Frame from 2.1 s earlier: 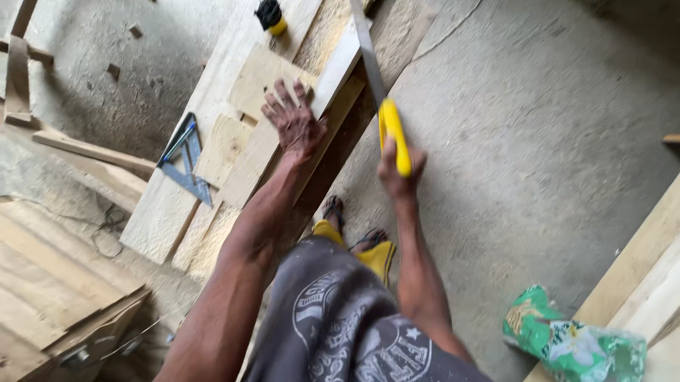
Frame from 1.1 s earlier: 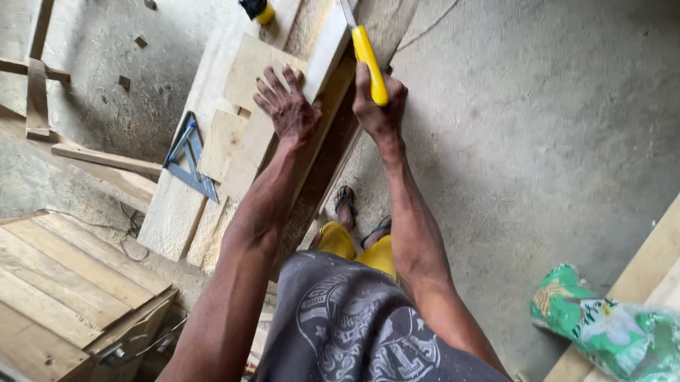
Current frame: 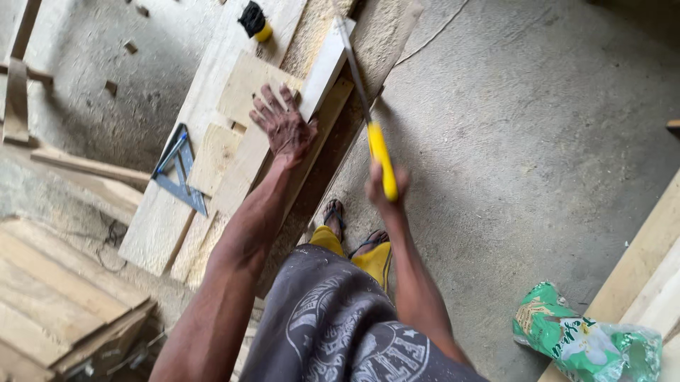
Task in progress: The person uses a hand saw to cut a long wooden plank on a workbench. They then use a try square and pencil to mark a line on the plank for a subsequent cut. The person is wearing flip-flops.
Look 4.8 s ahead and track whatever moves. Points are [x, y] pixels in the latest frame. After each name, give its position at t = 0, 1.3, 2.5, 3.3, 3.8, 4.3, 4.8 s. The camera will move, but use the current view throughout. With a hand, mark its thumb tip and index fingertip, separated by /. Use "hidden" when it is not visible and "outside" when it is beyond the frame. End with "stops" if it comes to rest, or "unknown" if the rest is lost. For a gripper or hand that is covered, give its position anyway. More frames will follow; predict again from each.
hand saw with yellow handle: [370, 119] [371, 107] [394, 207] [364, 67] [397, 203] [391, 202] [361, 68]
right hand: [377, 173]/[379, 184] [380, 167]/[381, 173] [395, 250]/[397, 253] [368, 129]/[368, 135] [397, 242]/[398, 247] [393, 239]/[396, 245] [376, 146]/[377, 155]

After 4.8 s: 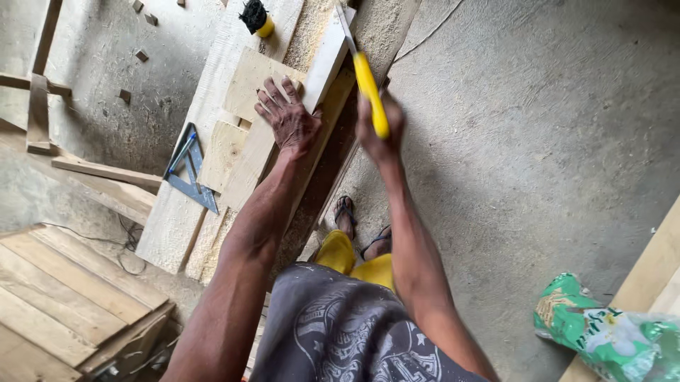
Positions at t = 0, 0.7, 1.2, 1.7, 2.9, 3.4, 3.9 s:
hand saw with yellow handle: [356, 52] [374, 119] [346, 38] [370, 106] [400, 207] [385, 155] [357, 39]
right hand: [373, 132]/[375, 141] [380, 166]/[382, 179] [360, 90]/[360, 95] [378, 160]/[380, 165] [404, 248]/[406, 253] [390, 198]/[389, 202] [370, 91]/[369, 107]

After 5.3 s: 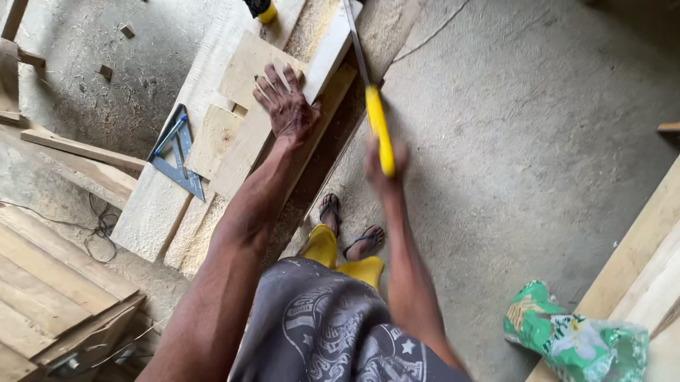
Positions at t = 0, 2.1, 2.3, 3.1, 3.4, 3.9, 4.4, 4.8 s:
hand saw with yellow handle: [368, 83] [394, 214] [375, 123] [364, 41] [395, 206] [363, 52] [362, 17] [402, 214]
right hand: [368, 142]/[367, 160] [393, 228]/[392, 226] [378, 180]/[382, 178] [371, 99]/[373, 115] [393, 241]/[395, 248] [372, 116]/[370, 134] [366, 89]/[367, 98] [400, 241]/[401, 250]

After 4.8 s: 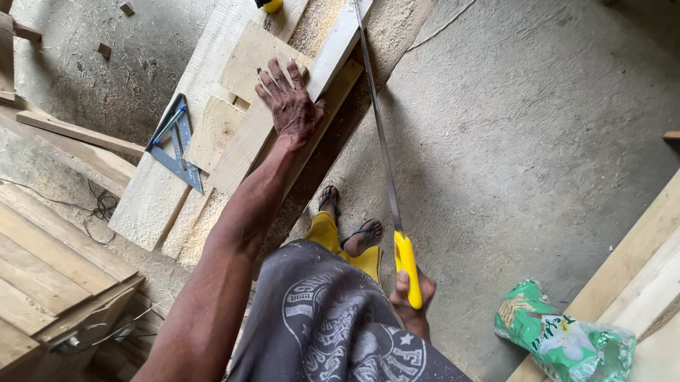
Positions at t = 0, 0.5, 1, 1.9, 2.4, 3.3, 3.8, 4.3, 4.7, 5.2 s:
hand saw with yellow handle: [397, 223] [379, 133] [360, 48] [386, 173] [372, 53] [391, 220] [373, 89] [370, 38] [396, 211] [389, 200]
long pale wooden plank: [321, 75] [320, 83] [315, 90] [318, 81] [322, 80] [321, 83] [319, 79] [322, 78] [320, 87] [321, 92]
right hand: [394, 251]/[396, 259] [382, 179]/[378, 186] [364, 107]/[362, 109] [383, 220]/[379, 219] [375, 111]/[379, 126] [394, 249]/[391, 261] [378, 147]/[371, 154] [373, 108]/[372, 111] [392, 237]/[390, 242] [389, 241]/[390, 244]

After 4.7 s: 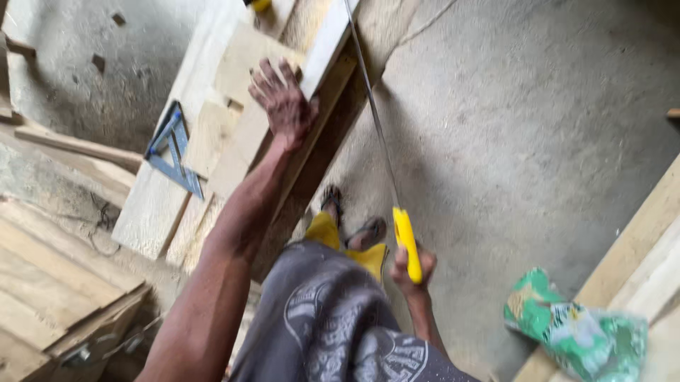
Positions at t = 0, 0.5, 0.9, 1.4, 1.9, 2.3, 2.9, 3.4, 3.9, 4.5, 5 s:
hand saw with yellow handle: [395, 199] [387, 189] [356, 26] [392, 166] [396, 203] [351, 8] [367, 44] [387, 133] [394, 164] [389, 111] [400, 112]
long pale wooden plank: [313, 75] [314, 81] [311, 64] [312, 66] [317, 66] [313, 79] [318, 73] [319, 78] [287, 131] [302, 116] [277, 170]
small wooden offcut: hidden hidden hidden hidden hidden hidden hidden hidden [359, 4] [358, 21] outside
left hand: [320, 96]/[279, 56] [319, 100]/[278, 63] [316, 93]/[274, 59] [319, 90]/[277, 49] [321, 97]/[281, 57] [318, 96]/[276, 60] [321, 99]/[278, 63] [325, 96]/[281, 57] [359, 18]/[355, 0] [372, 15]/[361, 8] outside
right hand: [391, 226]/[390, 231] [389, 230]/[390, 233] [360, 88]/[356, 105] [388, 199]/[391, 202] [400, 243]/[400, 236] [363, 75]/[364, 79] [375, 113]/[380, 124] [399, 180]/[401, 194] [403, 203]/[405, 213] [400, 146]/[404, 159] [411, 154]/[417, 156]

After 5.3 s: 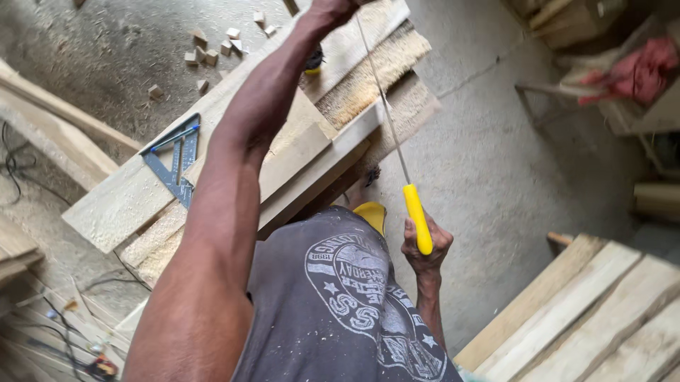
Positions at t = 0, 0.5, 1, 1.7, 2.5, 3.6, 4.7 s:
hand saw with yellow handle: [407, 177] [396, 14] [367, 11] [369, 28] stops
long pale wooden plank: [292, 188] [292, 188] [292, 188] [264, 245] [288, 270] [326, 357] [256, 377]
left hand: [391, 15]/[375, 14] [170, 17]/[153, 28] [251, 190]/[253, 186] [314, 250]/[311, 245] [405, 273]/[407, 267] [387, 292]/[386, 292] [408, 374]/outside
right hand: [410, 217]/[416, 210] [418, 74]/[424, 63] [410, 95]/[398, 58] [383, 136]/[378, 109] [385, 143]/[373, 114] [406, 280]/[403, 277] [258, 319]/[270, 325]

